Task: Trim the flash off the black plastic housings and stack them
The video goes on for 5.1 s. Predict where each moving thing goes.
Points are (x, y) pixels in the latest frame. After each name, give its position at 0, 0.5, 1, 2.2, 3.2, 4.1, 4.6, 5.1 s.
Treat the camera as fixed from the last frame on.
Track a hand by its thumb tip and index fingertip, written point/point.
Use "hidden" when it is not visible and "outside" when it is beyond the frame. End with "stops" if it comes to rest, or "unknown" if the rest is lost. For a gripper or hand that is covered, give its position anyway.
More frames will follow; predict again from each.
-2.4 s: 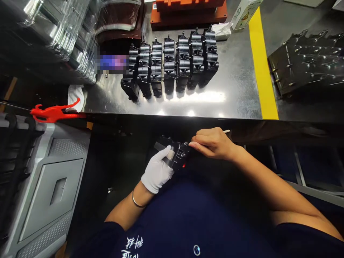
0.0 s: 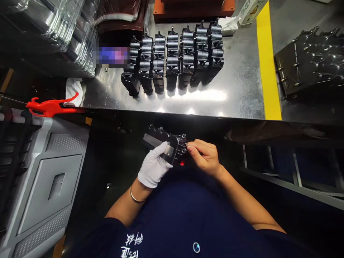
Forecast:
black plastic housing: (164, 144) (162, 143) (157, 142) (147, 142) (152, 140) (151, 139) (152, 138) (158, 138)
slim metal trimming knife: (189, 145) (188, 143) (181, 141) (184, 150) (201, 150) (201, 152) (203, 149) (211, 151)
left hand: (165, 145)/(172, 135) (167, 144)/(170, 136) (161, 145)/(165, 141) (165, 149)/(155, 132) (169, 143)/(168, 138) (168, 144)/(167, 138) (169, 142)/(168, 137) (168, 141)/(170, 137)
right hand: (189, 147)/(184, 150) (187, 142)/(182, 145) (180, 137)/(177, 141) (183, 150)/(189, 162) (188, 144)/(184, 149) (186, 145)/(182, 150) (186, 145)/(184, 149) (192, 160)/(197, 163)

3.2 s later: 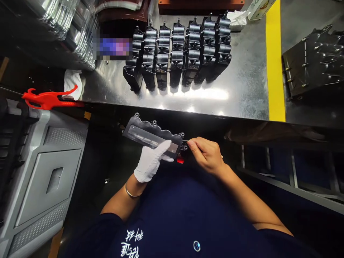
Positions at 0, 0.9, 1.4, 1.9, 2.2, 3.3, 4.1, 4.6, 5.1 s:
black plastic housing: (154, 137) (153, 136) (154, 135) (160, 136) (165, 139) (174, 146) (173, 160) stops
slim metal trimming knife: (203, 149) (203, 151) (205, 148) (214, 150) (211, 144) (203, 153) (187, 147) (188, 154) (189, 151)
left hand: (170, 141)/(169, 136) (170, 142)/(169, 136) (171, 140)/(170, 135) (170, 139)/(172, 134) (174, 142)/(177, 139) (173, 137)/(178, 146) (178, 143)/(173, 151) stops
right hand: (190, 143)/(186, 147) (188, 144)/(183, 148) (188, 143)/(186, 148) (194, 159)/(199, 162) (189, 153)/(196, 156) (186, 165)/(177, 149) (191, 150)/(180, 142) (189, 156)/(178, 147) (188, 151)/(181, 148)

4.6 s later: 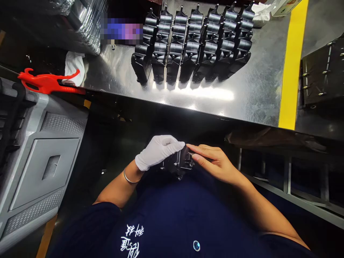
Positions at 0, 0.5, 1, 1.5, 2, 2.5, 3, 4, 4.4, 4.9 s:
left hand: (186, 143)/(178, 150) (185, 145)/(178, 152) (183, 143)/(179, 149) (184, 144)/(180, 151) (187, 142)/(180, 150) (188, 142)/(180, 150) (185, 141)/(178, 148) (185, 139)/(178, 147) (184, 135)/(178, 146) (184, 134)/(178, 145)
right hand: (195, 156)/(184, 146) (194, 151)/(186, 147) (194, 149)/(192, 157) (195, 150)/(192, 159) (197, 149)/(194, 158) (197, 156)/(199, 167) (197, 153)/(194, 162) (190, 163)/(198, 163) (189, 158)/(195, 156) (190, 162)/(201, 167)

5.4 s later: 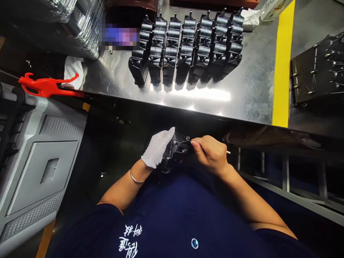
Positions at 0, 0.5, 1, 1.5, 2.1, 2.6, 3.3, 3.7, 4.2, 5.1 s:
black plastic housing: (174, 150) (173, 151) (174, 149) (179, 149) (172, 141) (264, 58) (248, 43) stops
black plastic housing: (308, 75) (308, 75) (308, 75) (308, 75) (308, 75) (309, 76) (311, 77) (234, 112) (188, 134) (186, 132)
slim metal trimming knife: (209, 146) (204, 149) (202, 151) (196, 151) (186, 156) hidden hidden hidden (210, 108) (230, 113)
left hand: (177, 129)/(174, 142) (175, 130)/(173, 144) (176, 128)/(173, 142) (176, 129)/(173, 139) (165, 119)/(170, 130) (183, 133)/(182, 135) (184, 137)/(182, 139) (197, 130)/(191, 126) (190, 137)/(188, 132) (187, 137)/(186, 133)
right hand: (193, 143)/(191, 145) (189, 146)/(188, 150) (190, 149)/(190, 156) (200, 154)/(195, 164) (177, 161)/(181, 148) (268, 56)/(275, 57) (320, 91)/(335, 84) (238, 133)/(239, 130) (213, 108)/(211, 111) (205, 105)/(207, 111)

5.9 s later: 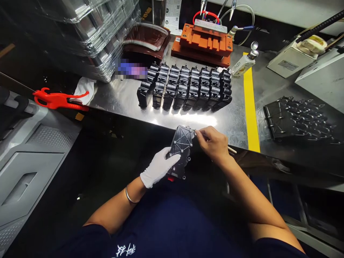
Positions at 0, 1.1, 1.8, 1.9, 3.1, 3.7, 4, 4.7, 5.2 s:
slim metal trimming knife: (215, 140) (215, 142) (217, 148) (216, 148) (215, 152) (213, 154) (211, 158) (211, 151) (214, 152)
right hand: (197, 131)/(198, 135) (198, 131)/(199, 136) (196, 143)/(199, 147) (195, 143)/(198, 147) (197, 145)/(198, 148) (197, 145)/(197, 149) (194, 147)/(194, 151) (195, 141)/(196, 145) (196, 141)/(197, 145)

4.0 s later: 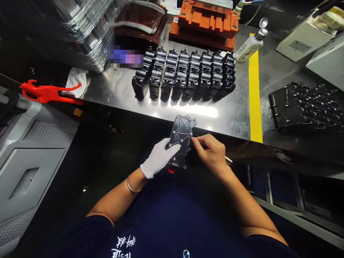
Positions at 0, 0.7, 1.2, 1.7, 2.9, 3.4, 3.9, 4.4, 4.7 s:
black plastic housing: (181, 141) (179, 139) (180, 139) (175, 165) (157, 146) (154, 149) (159, 139) (148, 131) (147, 136)
slim metal trimming knife: (212, 150) (212, 143) (215, 143) (207, 146) (179, 152) (179, 150) (196, 152) (180, 147) (175, 148)
left hand: (180, 145)/(179, 144) (181, 143)/(178, 143) (181, 144)/(179, 143) (167, 157)/(171, 152) (160, 139)/(159, 130) (148, 141)/(152, 138) (159, 147)/(155, 142) (163, 135)/(148, 125) (166, 138)/(140, 125)
right hand: (194, 140)/(194, 143) (196, 133)/(196, 137) (197, 133)/(197, 137) (194, 148)/(188, 148) (177, 156)/(171, 149) (175, 151)/(172, 147) (180, 153)/(181, 141) (179, 150)/(174, 147) (174, 152)/(169, 152)

